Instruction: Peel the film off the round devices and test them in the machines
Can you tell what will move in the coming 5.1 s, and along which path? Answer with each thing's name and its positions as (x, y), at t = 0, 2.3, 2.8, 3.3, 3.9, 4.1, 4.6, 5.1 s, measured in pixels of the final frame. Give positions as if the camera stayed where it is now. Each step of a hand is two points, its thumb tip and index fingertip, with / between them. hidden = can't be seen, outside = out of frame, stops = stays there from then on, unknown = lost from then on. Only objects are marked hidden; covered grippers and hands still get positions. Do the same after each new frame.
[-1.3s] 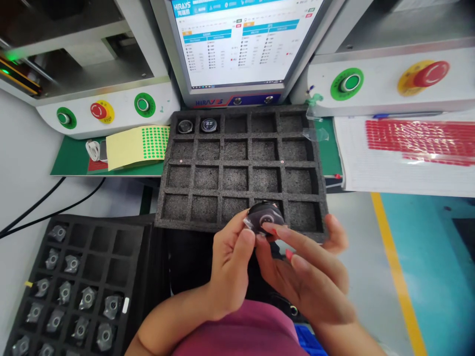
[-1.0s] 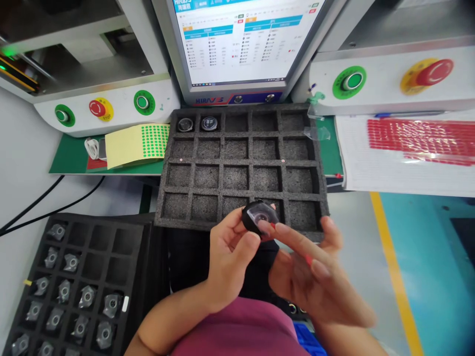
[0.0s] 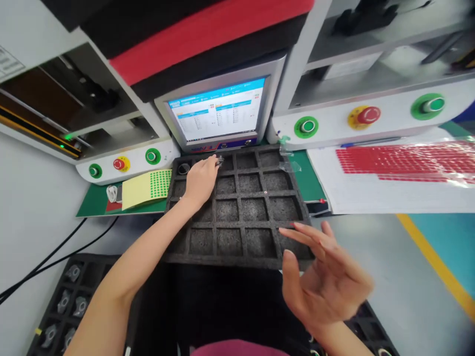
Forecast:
round black smartwatch body: (80, 306) (80, 306) (74, 290) (67, 271) (242, 192) stops
round black smartwatch body: (73, 272) (68, 303) hidden hidden hidden (215, 194) (211, 193) (210, 190)
clear protective film: hidden hidden hidden hidden (242, 192) (241, 191) (241, 190) (262, 191)
left hand: (215, 168)/(217, 163) (80, 291)/(74, 301) unknown

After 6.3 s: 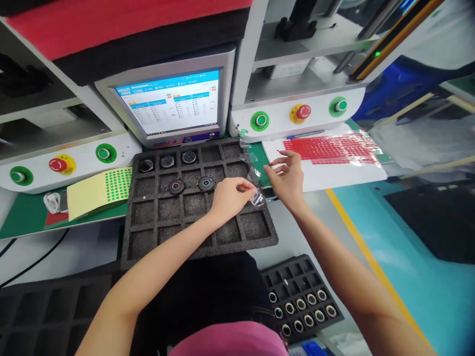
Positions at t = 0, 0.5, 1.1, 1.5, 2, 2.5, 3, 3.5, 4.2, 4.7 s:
round black smartwatch body: (206, 183) (206, 183) (209, 187) (179, 215) (190, 253) (194, 258) (185, 269) (185, 275) (187, 274) (181, 274)
left hand: (255, 191)/(255, 194) (263, 196)/(264, 194) (215, 192)/(208, 183) (191, 205)/(187, 217) (196, 255)/(189, 258) (188, 264)/(208, 240) (187, 273)/(207, 254) (174, 269)/(204, 252) (184, 268)/(204, 253) (179, 274)/(196, 254)
right hand: (265, 167)/(279, 155) (267, 196)/(283, 185) (270, 201)/(277, 204) (246, 232)/(247, 238) (198, 276)/(200, 283) (200, 275)/(205, 280) (189, 293)/(196, 301) (187, 292)/(195, 301) (184, 289)/(193, 299) (178, 293)/(188, 294)

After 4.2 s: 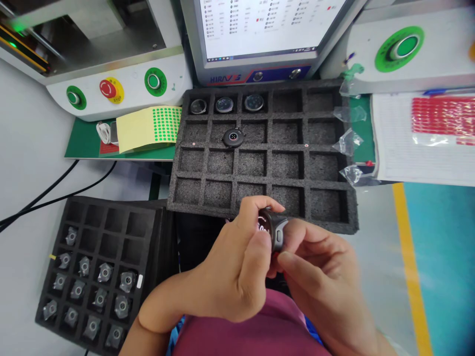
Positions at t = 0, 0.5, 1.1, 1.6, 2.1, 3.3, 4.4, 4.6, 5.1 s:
round black smartwatch body: (272, 231) (263, 229) (247, 223) (254, 239) (280, 228) (280, 235) (278, 235) (236, 169) (245, 158)
left hand: (272, 224)/(284, 213) (264, 229)/(274, 212) (240, 212)/(264, 214) (253, 218)/(271, 220) (270, 237)/(289, 217) (275, 242)/(285, 229) (263, 244)/(284, 225) (240, 173)/(237, 166) (264, 176)/(271, 165)
right hand: (269, 248)/(286, 264) (261, 251)/(280, 257) (254, 246)/(273, 240) (255, 251)/(245, 241) (295, 225)/(280, 219) (288, 238)/(280, 235) (297, 238)/(282, 230) (297, 186)/(314, 182) (315, 188)/(324, 180)

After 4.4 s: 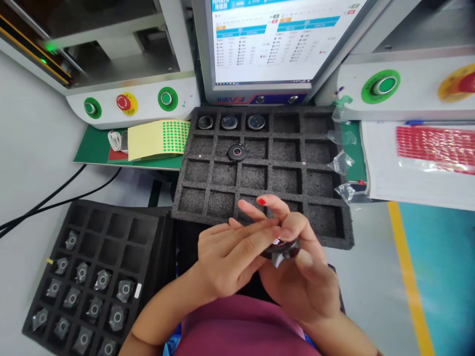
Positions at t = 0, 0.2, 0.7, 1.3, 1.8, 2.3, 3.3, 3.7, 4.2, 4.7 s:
round black smartwatch body: (281, 245) (240, 182) (249, 172) stops
round black smartwatch body: (237, 152) (237, 152) (237, 152) (237, 152) (237, 152) (241, 148) (276, 223) (274, 220) (272, 221) (270, 223)
left hand: (269, 252)/(287, 236) (246, 186)/(243, 179) (267, 190)/(274, 181) (286, 221)/(299, 227) (277, 211)/(286, 213) (241, 155)/(235, 154) (271, 215)/(290, 207) (270, 217)/(289, 208) (275, 216)/(282, 209) (271, 227)/(280, 207)
right hand: (299, 247)/(285, 240) (298, 201)/(312, 198) (313, 203)/(321, 197) (308, 226)/(350, 210) (308, 227)/(316, 231) (321, 219)/(335, 223) (276, 244)/(287, 261) (267, 246)/(281, 259) (268, 246)/(284, 261) (264, 247)/(289, 260)

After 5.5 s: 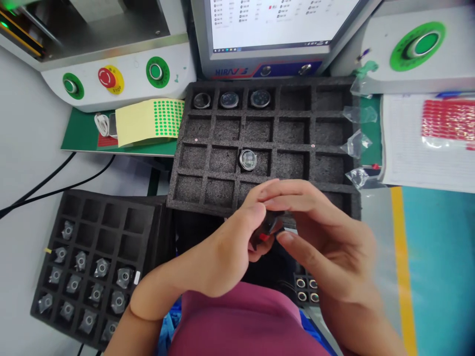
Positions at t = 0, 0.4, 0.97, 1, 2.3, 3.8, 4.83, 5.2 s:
round black smartwatch body: (273, 227) (302, 210) (321, 225) (322, 226) hidden hidden hidden hidden
left hand: (259, 200)/(286, 188) (313, 245)/(301, 198) (292, 235)/(306, 225) (292, 237)/(307, 225) (285, 239)/(300, 220) (307, 255)/(312, 237) (308, 258)/(308, 229) (304, 265)/(311, 233)
right hand: (275, 233)/(265, 213) (305, 214)/(315, 203) (315, 232)/(317, 219) (316, 233)/(321, 222) (348, 244)/(371, 247) (302, 252)/(362, 250) (365, 253)/(369, 232) unknown

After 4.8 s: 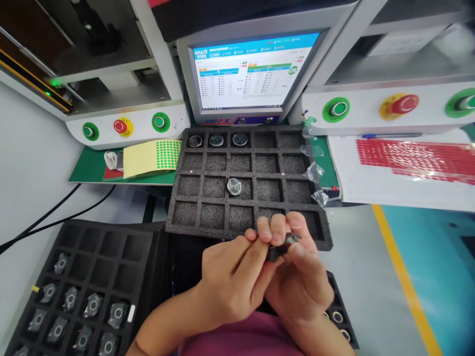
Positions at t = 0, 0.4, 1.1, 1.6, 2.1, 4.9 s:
round black smartwatch body: (235, 186) (235, 186) (235, 186) (237, 185) (252, 187) (225, 165)
round black smartwatch body: (281, 247) (283, 255) (271, 246) (303, 225) (312, 228) (254, 164)
left hand: (273, 258)/(273, 238) (268, 261)/(272, 240) (265, 233)/(265, 216) (238, 195)/(243, 183) (246, 200)/(230, 179) (160, 137)/(162, 134)
right hand: (296, 247)/(298, 234) (295, 252)/(304, 242) (276, 247)/(269, 221) (303, 224)/(303, 221) (309, 230)/(312, 227) unknown

